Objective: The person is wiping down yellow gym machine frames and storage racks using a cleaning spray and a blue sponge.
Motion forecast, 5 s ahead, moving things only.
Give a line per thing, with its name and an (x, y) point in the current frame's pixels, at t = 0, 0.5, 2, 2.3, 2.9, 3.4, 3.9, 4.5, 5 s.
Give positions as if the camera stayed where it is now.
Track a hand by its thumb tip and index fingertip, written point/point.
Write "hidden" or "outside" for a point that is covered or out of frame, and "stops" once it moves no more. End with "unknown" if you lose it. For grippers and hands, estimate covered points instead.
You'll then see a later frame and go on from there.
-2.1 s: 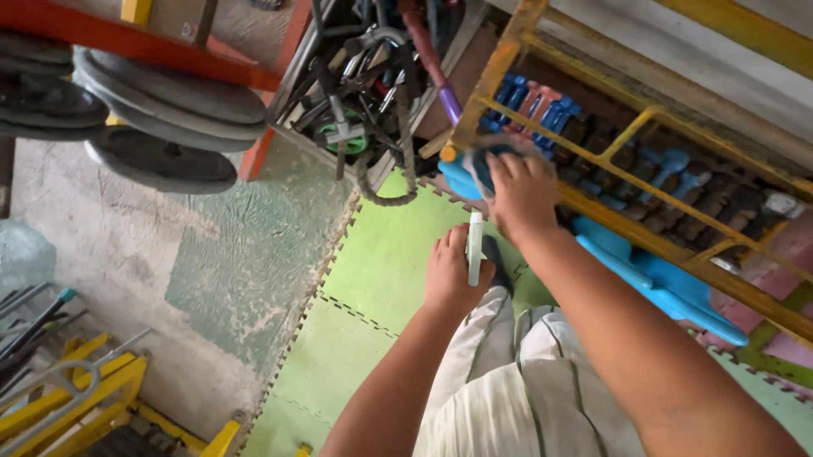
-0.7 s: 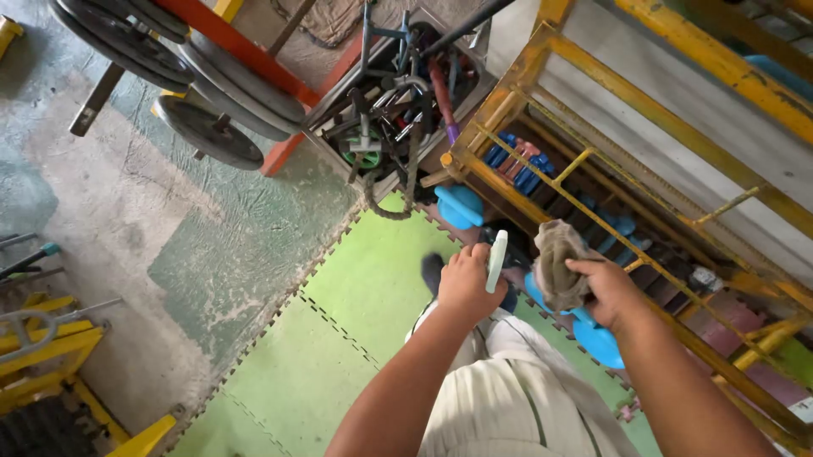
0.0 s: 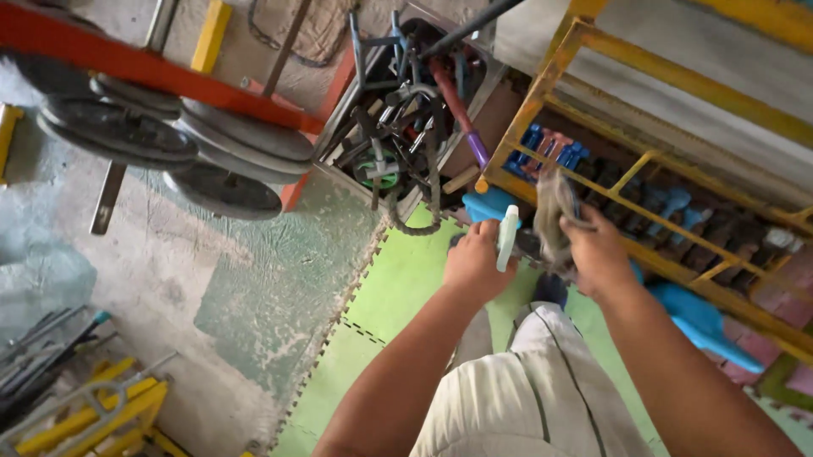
pale green spray bottle with white nozzle: (507, 240) (483, 222) (514, 230) (527, 232) (557, 244) (559, 244) (518, 216) (489, 209) (522, 230)
blue sponge with gray-brown cloth: (555, 218) (565, 80) (572, 188) (691, 244) (680, 237) (666, 222) (629, 177) (537, 158) (590, 195)
left hand: (512, 262)/(495, 228) (485, 241)/(476, 211) (511, 250)/(506, 216) (521, 254)/(519, 217) (548, 265)/(545, 233) (552, 264)/(554, 228) (522, 230)/(516, 196) (495, 225)/(488, 187) (526, 244)/(523, 206)
right hand: (563, 220)/(564, 206) (547, 117)/(557, 70) (573, 221)/(562, 185) (672, 270)/(683, 241) (657, 263)/(663, 220) (629, 238)/(655, 207) (602, 220)/(612, 177) (498, 180)/(508, 140) (584, 232)/(566, 199)

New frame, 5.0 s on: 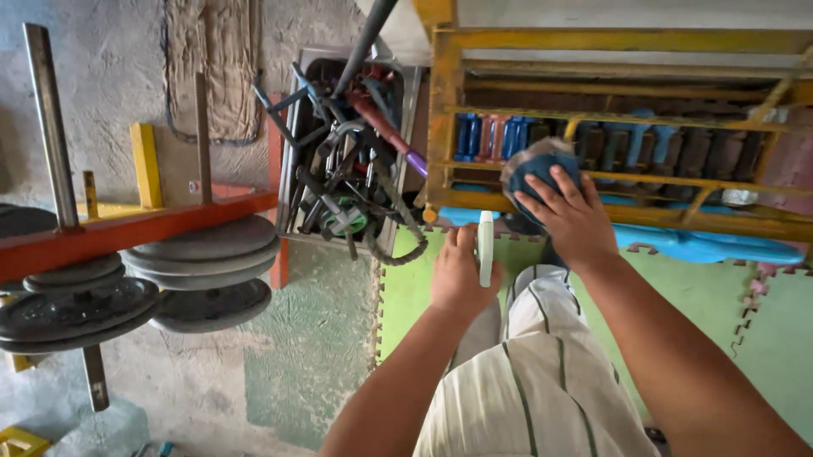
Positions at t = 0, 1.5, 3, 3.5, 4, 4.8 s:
pale green spray bottle with white nozzle: (485, 250) (630, 266) (535, 264) (462, 252) (421, 242) (402, 224)
blue sponge with gray-brown cloth: (541, 179) (803, 193) (677, 231) (490, 190) (457, 104) (451, 124)
left hand: (495, 263)/(476, 225) (637, 284)/(621, 239) (549, 276)/(522, 246) (476, 267)/(446, 234) (432, 256)/(406, 224) (412, 240)/(391, 210)
right hand: (552, 218)/(520, 193) (790, 225)/(791, 181) (637, 255)/(643, 214) (510, 197)/(498, 168) (430, 159)/(429, 137) (441, 165)/(424, 151)

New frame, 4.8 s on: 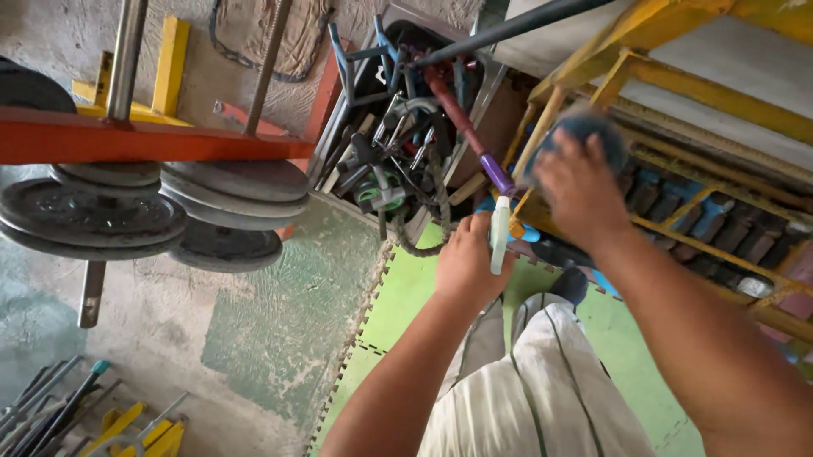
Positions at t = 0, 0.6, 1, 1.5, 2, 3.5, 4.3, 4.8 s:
pale green spray bottle with white nozzle: (499, 236) (514, 236) (546, 232) (588, 199) (570, 208) (633, 260) (752, 309) (810, 332)
blue sponge with gray-brown cloth: (581, 150) (608, 132) (758, 216) (759, 216) (783, 139) (727, 193) outside (796, 300)
left hand: (505, 255)/(491, 217) (520, 255)/(513, 221) (549, 253)/(539, 213) (595, 219)/(574, 186) (579, 230)/(568, 183) (636, 282)/(633, 239) (752, 330)/(757, 287) (810, 357)/(810, 310)
right hand: (552, 187)/(539, 167) (581, 158)/(587, 100) (704, 242)/(728, 186) (711, 241)/(729, 189) (724, 172)/(799, 123) (668, 204)/(689, 165) outside (775, 324)/(774, 288)

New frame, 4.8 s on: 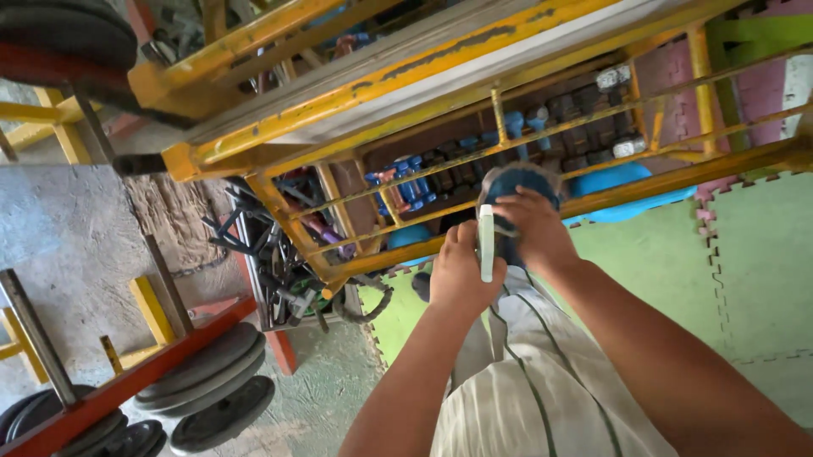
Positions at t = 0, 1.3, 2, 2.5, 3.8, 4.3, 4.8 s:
pale green spray bottle with white nozzle: (486, 244) (535, 224) (558, 228) (592, 228) (607, 236) (561, 252) (545, 271)
blue sponge with gray-brown cloth: (518, 203) (724, 79) (598, 166) (748, 131) (671, 180) (687, 184) (555, 227)
left hand: (497, 262)/(477, 228) (548, 242)/(526, 206) (567, 244)/(548, 209) (597, 249)/(578, 212) (609, 257)/(596, 220) (567, 272)/(549, 230) (545, 293)/(536, 251)
right hand: (524, 229)/(494, 208) (700, 131)/(697, 72) (605, 213)/(565, 188) (710, 155)/(717, 126) (671, 218)/(649, 194) (653, 204)/(652, 190) (550, 252)/(545, 226)

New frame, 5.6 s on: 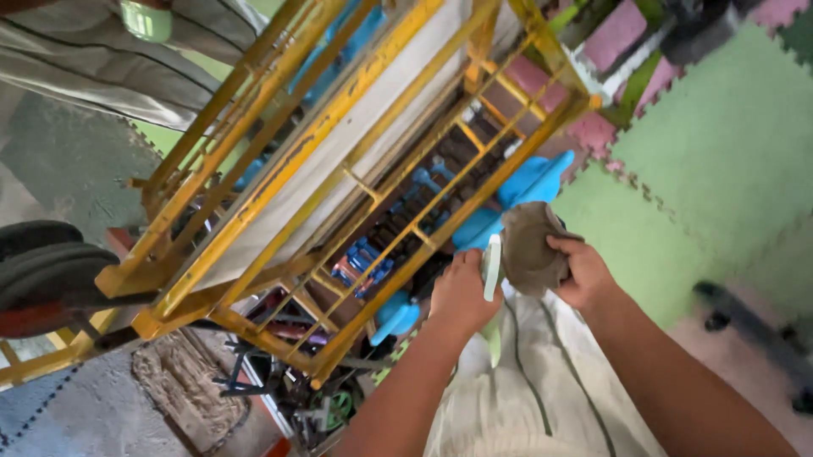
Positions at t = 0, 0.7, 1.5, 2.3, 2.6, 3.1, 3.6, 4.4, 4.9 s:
pale green spray bottle with white nozzle: (492, 272) (553, 139) (571, 104) (531, 131) (546, 131) (542, 126) (533, 134) (508, 131) (462, 158)
blue sponge with gray-brown cloth: (533, 249) (593, 165) (599, 121) (558, 71) (564, 89) (594, 37) (549, 43) (504, 2) (423, 88)
left hand: (497, 286)/(480, 261) (562, 154)/(537, 142) (576, 123)/(549, 105) (543, 141)/(519, 117) (558, 139)/(536, 121) (555, 138)/(532, 118) (544, 144)/(521, 125) (521, 140)/(498, 121) (480, 159)/(450, 145)
right hand: (551, 237)/(535, 233) (605, 154)/(590, 152) (603, 118)/(600, 107) (555, 100)/(542, 67) (569, 120)/(555, 85) (616, 50)/(602, 21) (556, 62)/(552, 31) (518, 34)/(501, 2) (431, 110)/(404, 88)

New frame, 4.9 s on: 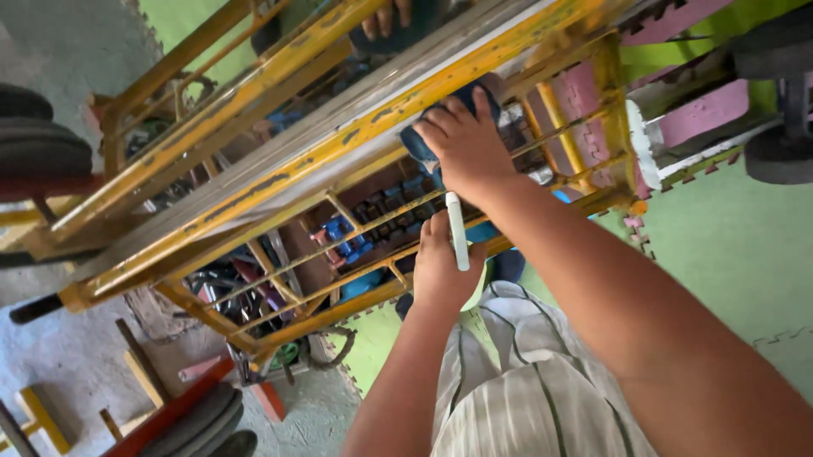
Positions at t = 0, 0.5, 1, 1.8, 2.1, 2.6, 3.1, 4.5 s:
pale green spray bottle with white nozzle: (459, 235) (449, 224) (416, 245) (317, 301) (303, 309) (264, 329) (262, 326) (220, 374)
blue sponge with gray-brown cloth: (447, 124) (521, 82) (521, 81) (381, 158) (346, 177) (263, 227) (275, 224) (205, 302)
left hand: (477, 245)/(452, 214) (463, 239)/(439, 218) (430, 256)/(404, 228) (332, 310)/(308, 287) (319, 316)/(293, 294) (280, 332)/(253, 313) (274, 333)/(254, 312) (235, 373)/(208, 360)
right hand: (447, 153)/(425, 118) (533, 116)/(498, 78) (525, 117)/(495, 84) (382, 185)/(357, 154) (347, 201)/(319, 177) (270, 256)/(236, 232) (293, 248)/(247, 228) (222, 317)/(197, 307)

